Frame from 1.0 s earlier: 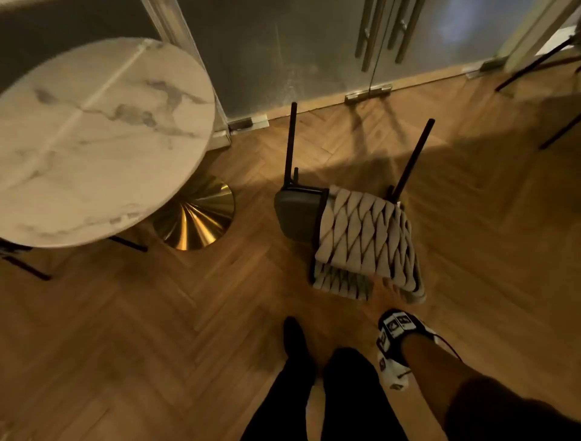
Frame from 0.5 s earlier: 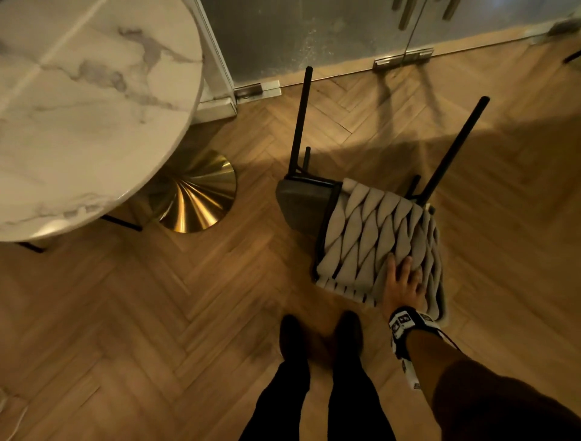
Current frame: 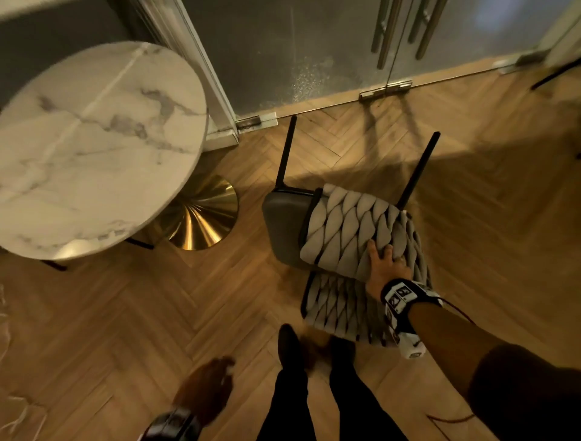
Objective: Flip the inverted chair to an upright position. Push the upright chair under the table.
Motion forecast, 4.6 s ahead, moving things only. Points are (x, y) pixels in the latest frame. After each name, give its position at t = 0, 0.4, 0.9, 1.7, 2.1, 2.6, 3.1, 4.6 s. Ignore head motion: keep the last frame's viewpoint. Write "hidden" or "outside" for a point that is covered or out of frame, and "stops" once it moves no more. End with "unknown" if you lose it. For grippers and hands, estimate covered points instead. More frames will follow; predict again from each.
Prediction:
grey woven-back chair: (343, 261) (347, 258) (363, 232) (383, 192) (386, 169) (372, 184) (366, 179) (302, 132)

